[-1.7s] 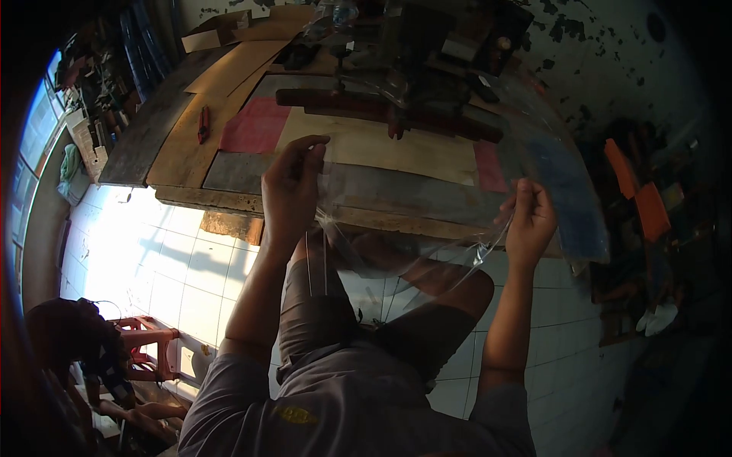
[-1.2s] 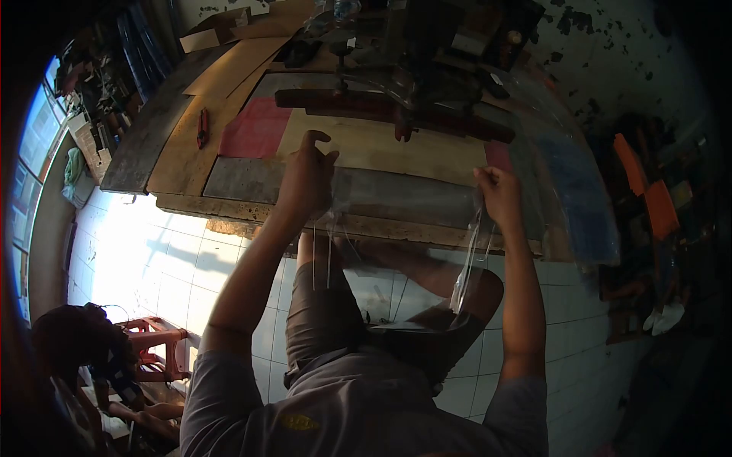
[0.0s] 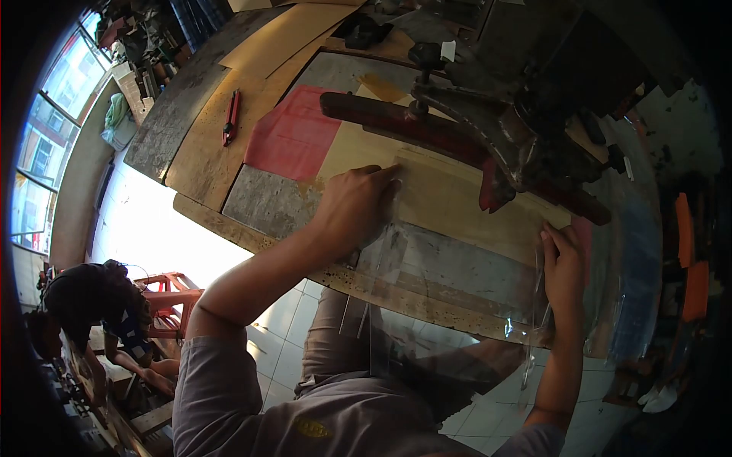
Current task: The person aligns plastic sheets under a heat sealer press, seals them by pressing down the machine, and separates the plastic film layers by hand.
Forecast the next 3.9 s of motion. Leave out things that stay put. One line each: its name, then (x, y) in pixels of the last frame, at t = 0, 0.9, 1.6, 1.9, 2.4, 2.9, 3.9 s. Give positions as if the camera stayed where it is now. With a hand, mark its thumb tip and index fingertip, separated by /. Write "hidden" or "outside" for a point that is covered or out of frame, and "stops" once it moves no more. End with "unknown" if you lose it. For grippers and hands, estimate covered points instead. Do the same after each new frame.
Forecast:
clear plastic sheet: (455, 272) (457, 269) (464, 260) (467, 259) (473, 282) (489, 375) (470, 422)
left hand: (391, 188)/(398, 169) (394, 176)/(399, 160) (401, 177)/(400, 161) (401, 177)/(399, 162) (401, 193)/(397, 160) (354, 265)/(364, 247) (291, 316)/(316, 297)
right hand: (545, 234)/(547, 223) (549, 232)/(549, 218) (548, 235)/(547, 222) (549, 234)/(553, 221) (563, 241)/(561, 238) (629, 352)/(625, 335) (644, 399)/(644, 374)

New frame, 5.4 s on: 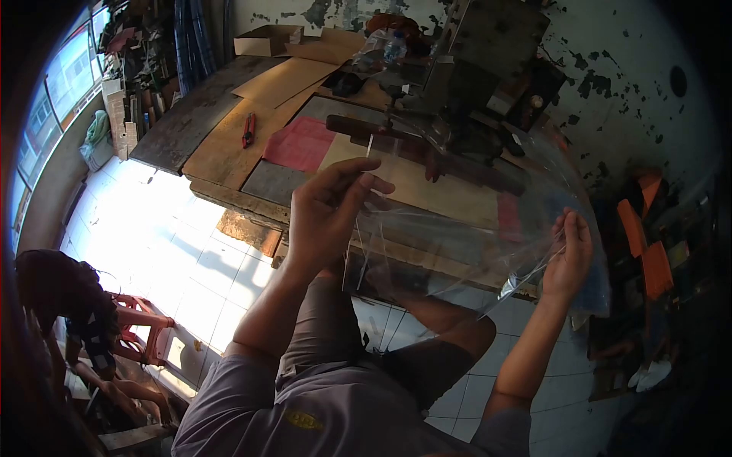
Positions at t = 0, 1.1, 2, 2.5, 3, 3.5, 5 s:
clear plastic sheet: (452, 234) (416, 258) (415, 242) stops
right hand: (573, 217)/(567, 209) (480, 201)/(479, 204) (479, 197)/(478, 192) stops

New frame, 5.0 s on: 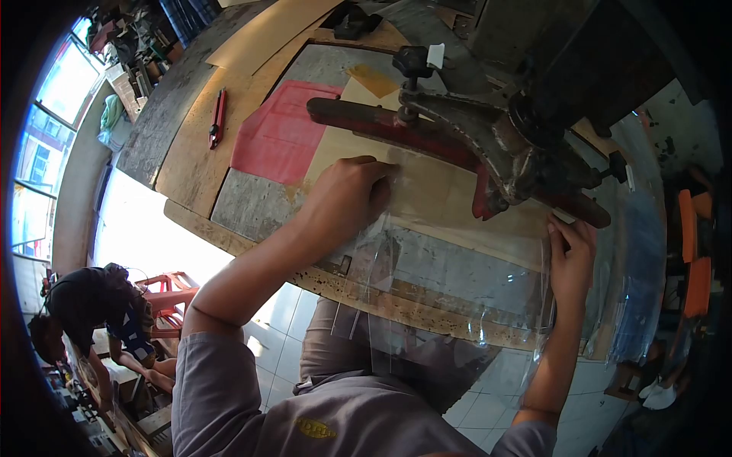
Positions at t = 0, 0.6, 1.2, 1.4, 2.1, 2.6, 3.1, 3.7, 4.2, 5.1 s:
clear plastic sheet: (457, 272) (460, 276) (464, 277) (468, 286) (463, 289) stops
left hand: (380, 184)/(394, 168) (391, 185)/(396, 169) (383, 191)/(392, 172) (367, 220)/(373, 195) (304, 287)/(285, 266) (305, 287)/(284, 264) (304, 286)/(283, 266) stops
right hand: (554, 226)/(552, 214) (555, 232)/(555, 218) (567, 252)/(567, 245) (570, 297)/(576, 284) (522, 343)/(556, 340) (523, 333)/(557, 343) (516, 327)/(556, 342) stops

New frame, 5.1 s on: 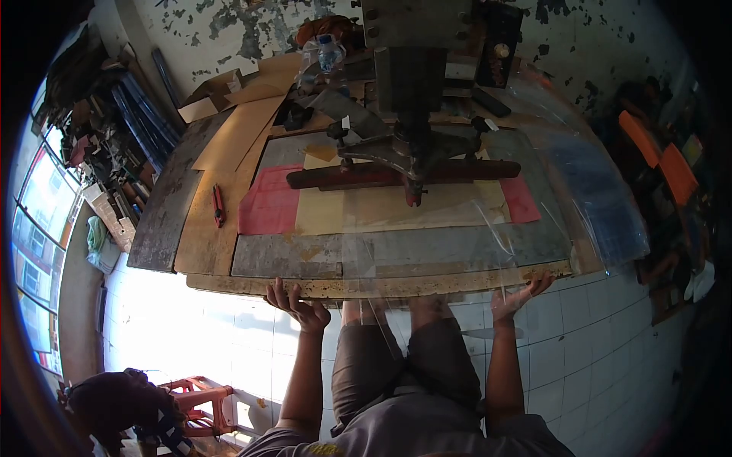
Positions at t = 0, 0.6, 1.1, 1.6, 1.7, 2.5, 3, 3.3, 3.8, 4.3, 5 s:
clear plastic sheet: (427, 256) (427, 256) (437, 255) (440, 275) (442, 276) (431, 272) (430, 282) (460, 285) (518, 318) (517, 329) (500, 403)
left hand: (314, 299)/(296, 285) (314, 300)/(294, 285) (316, 302)/(294, 284) (337, 274)/(327, 252) (353, 265)/(342, 242) (354, 270)/(350, 248) (342, 267)/(346, 243) (349, 296)/(374, 271) (430, 353)/(424, 302) (479, 407)/(487, 343) (385, 435)/(397, 450)
right hand: (495, 282)/(539, 271) (541, 285)/(540, 266) (506, 238)/(505, 246) (514, 293)/(514, 292) (515, 299)/(515, 298) (517, 291)/(514, 288) (517, 295)/(517, 281) (557, 298)/(553, 287) (595, 319)/(595, 301) (536, 368)/(550, 346) (508, 421)/(553, 433)

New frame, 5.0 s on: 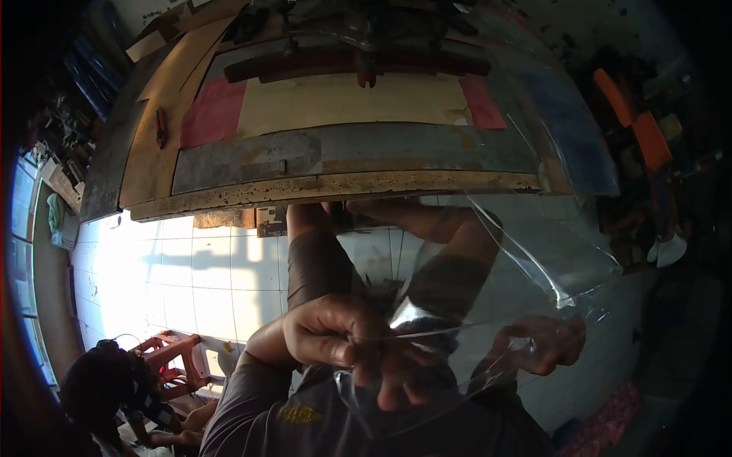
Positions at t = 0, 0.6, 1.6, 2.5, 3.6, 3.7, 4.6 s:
clear plastic sheet: (480, 314) (394, 286) (414, 254) (417, 248) (428, 256) (423, 257) (419, 263)
left hand: (338, 355)/(358, 378) (275, 263)/(300, 295) (405, 242)/(417, 242) (422, 266)/(438, 247) (414, 238)/(414, 242) (416, 246)/(415, 244) (428, 261)/(442, 249)
right hand: (488, 341)/(547, 356) (539, 262)/(548, 251) (458, 279)/(461, 246) (432, 253)/(439, 224) (463, 267)/(472, 267) (472, 272)/(475, 275) (446, 262)/(455, 236)

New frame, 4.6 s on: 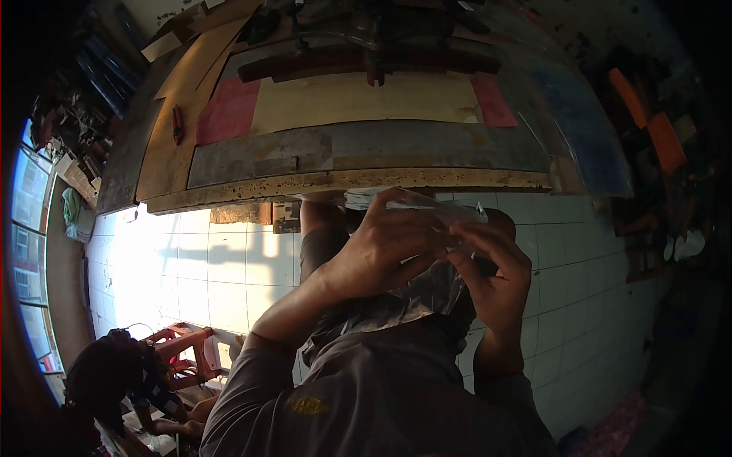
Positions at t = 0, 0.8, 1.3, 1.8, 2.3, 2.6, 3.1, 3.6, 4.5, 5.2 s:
clear plastic sheet: (423, 257) (439, 261) (441, 251) (437, 247) (439, 244) (439, 244) (440, 247) (437, 250) (454, 211) (426, 244)
left hand: (433, 256)/(446, 244) (439, 253)/(441, 221) (419, 229)/(410, 213) (407, 234)/(402, 209) (403, 218)/(404, 207) (410, 230)/(405, 209) (405, 234)/(399, 227) (403, 237)/(392, 223) (365, 215)/(352, 202) (358, 183)/(354, 181)
right hand: (450, 257)/(459, 231) (473, 242)/(479, 235) (491, 216)/(494, 206) (475, 220)/(477, 215) (482, 214)/(481, 203) (495, 209)/(490, 199) (503, 210)/(494, 205) (509, 207)/(501, 201) (587, 201)/(576, 193) (552, 215)/(542, 212)

